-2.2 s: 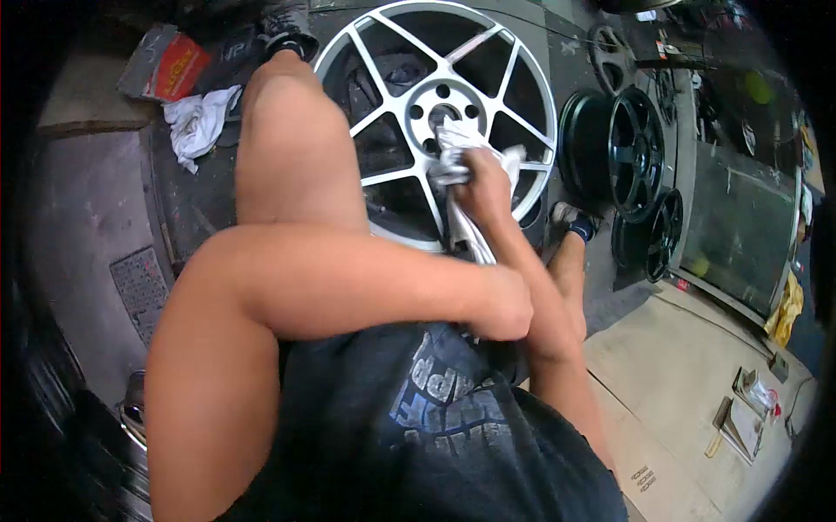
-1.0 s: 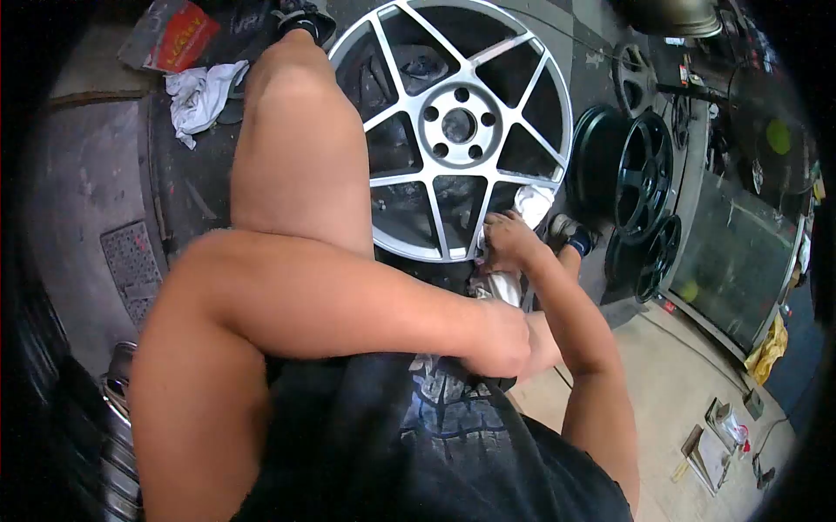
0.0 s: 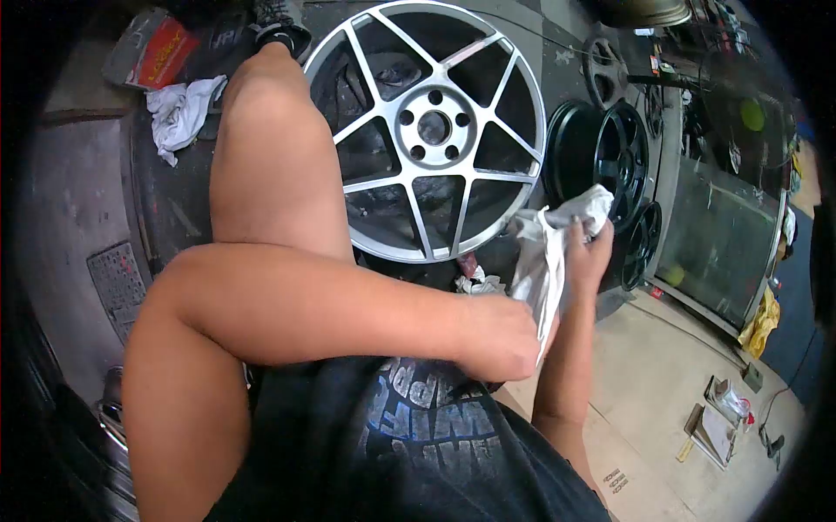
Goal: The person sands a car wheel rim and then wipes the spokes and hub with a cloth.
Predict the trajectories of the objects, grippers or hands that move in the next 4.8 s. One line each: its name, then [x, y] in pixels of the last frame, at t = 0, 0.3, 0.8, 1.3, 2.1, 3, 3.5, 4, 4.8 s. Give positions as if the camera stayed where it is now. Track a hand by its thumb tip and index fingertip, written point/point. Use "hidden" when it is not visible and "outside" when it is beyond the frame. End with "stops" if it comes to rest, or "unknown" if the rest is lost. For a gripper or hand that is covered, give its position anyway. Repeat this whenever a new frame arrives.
white wiping cloth: [549, 248] [475, 240] [472, 248] [497, 220] [503, 212] [423, 188] [420, 180] [446, 256] [537, 294]
left hand: [496, 364]/[496, 357] [480, 355]/[474, 345] [482, 354]/[477, 346] [500, 324]/[497, 312] [504, 350]/[501, 343] [352, 151]/[345, 144] [329, 161]/[334, 153] [458, 305]/[490, 287] [503, 409]/[518, 398]
right hand: [575, 221]/[586, 213] [453, 209]/[459, 209] [451, 208]/[459, 198] [523, 158]/[510, 152] [464, 184]/[481, 173] [455, 134]/[469, 150] [462, 168]/[481, 167] [433, 247]/[441, 240] [531, 264]/[547, 239]

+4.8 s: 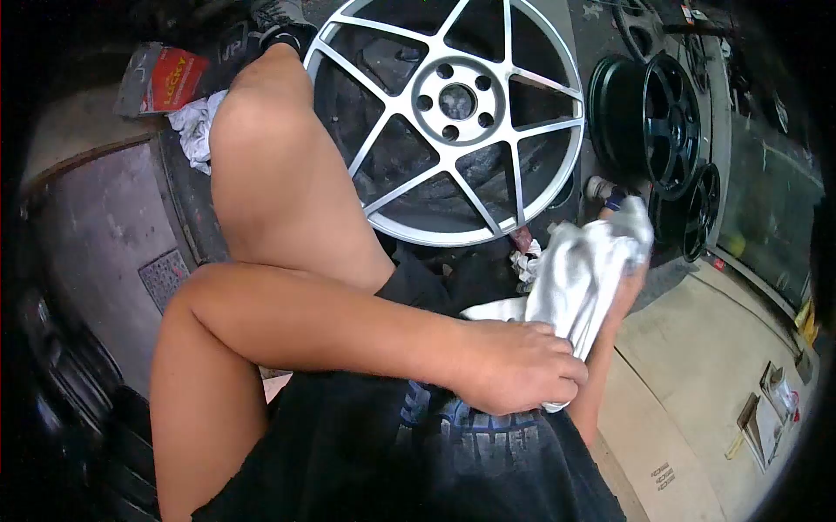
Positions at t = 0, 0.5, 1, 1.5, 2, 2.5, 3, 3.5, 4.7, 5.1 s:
white wiping cloth: [581, 277] [474, 223] [561, 245] [474, 216] [454, 223] [482, 220] [504, 231] [507, 221] [510, 160] [494, 136]
left hand: [539, 407]/[557, 395] [535, 327]/[538, 318] [533, 379]/[529, 365] [521, 308]/[513, 296] [519, 336]/[517, 325] [527, 345]/[519, 337] [521, 337]/[517, 331] [540, 321]/[531, 312] [539, 298]/[531, 292] [530, 316]/[531, 298]
right hand: [576, 241]/[593, 211] [450, 186]/[468, 201] [576, 219]/[593, 207] [502, 149]/[527, 150] [464, 203]/[473, 181] [494, 153]/[519, 157] [563, 214]/[550, 187] [538, 183]/[537, 183] [496, 91]/[504, 94] [446, 84]/[471, 60]

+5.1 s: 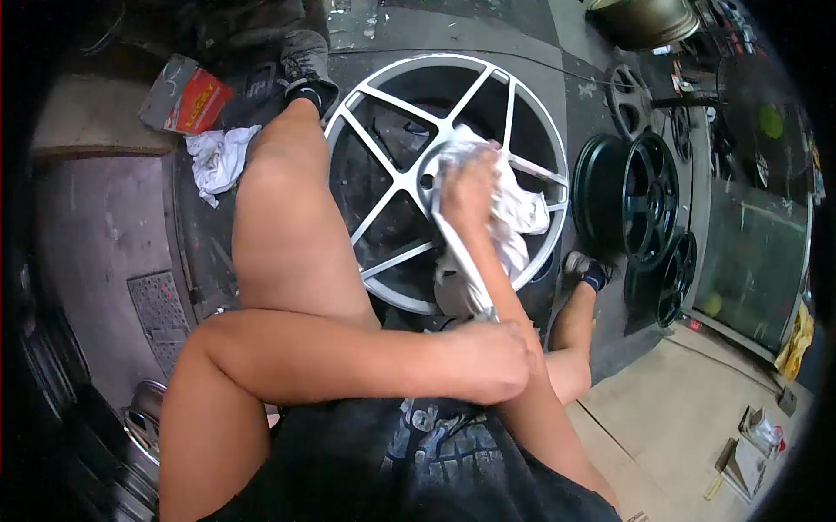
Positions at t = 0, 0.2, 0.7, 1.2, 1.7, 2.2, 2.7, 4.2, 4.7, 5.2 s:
white wiping cloth: [486, 222] [450, 226] [476, 215] [491, 222] [492, 163] [525, 245] [531, 247] [526, 203] [525, 236] [534, 237]
left hand: [506, 379]/[507, 364] [500, 386]/[501, 375] [510, 373]/[507, 362] [512, 379]/[508, 371] [510, 289]/[511, 282] [497, 381]/[494, 375] [516, 371]/[522, 364] [526, 316]/[527, 317] [514, 373]/[513, 368] [567, 333]/[588, 321]
right hand: [448, 166]/[473, 146] [398, 209]/[411, 176] [440, 169]/[457, 149] [510, 143]/[512, 132] [450, 91]/[480, 90] [470, 220]/[493, 192] [557, 179]/[542, 179] [544, 140]/[556, 132] [553, 216]/[552, 222] [556, 231]/[547, 233]

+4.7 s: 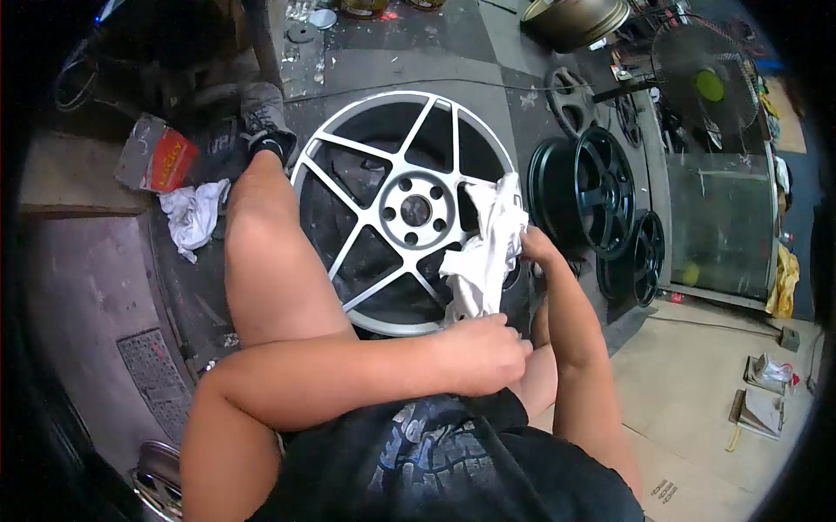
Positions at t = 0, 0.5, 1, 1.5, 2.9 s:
white wiping cloth: [486, 248] [494, 247] [501, 313] [355, 245] [356, 278]
black water dipper with handle: [513, 270] [513, 270] [513, 270] [512, 275] [593, 334]
left hand: [496, 370]/[495, 366] [537, 324]/[554, 310] [483, 390]/[522, 350] [344, 224]/[337, 189] [377, 277]/[379, 243]
right hand: [511, 225]/[512, 231] [516, 238]/[508, 242] [476, 333]/[457, 325] [548, 274]/[541, 272] [588, 348]/[583, 348]

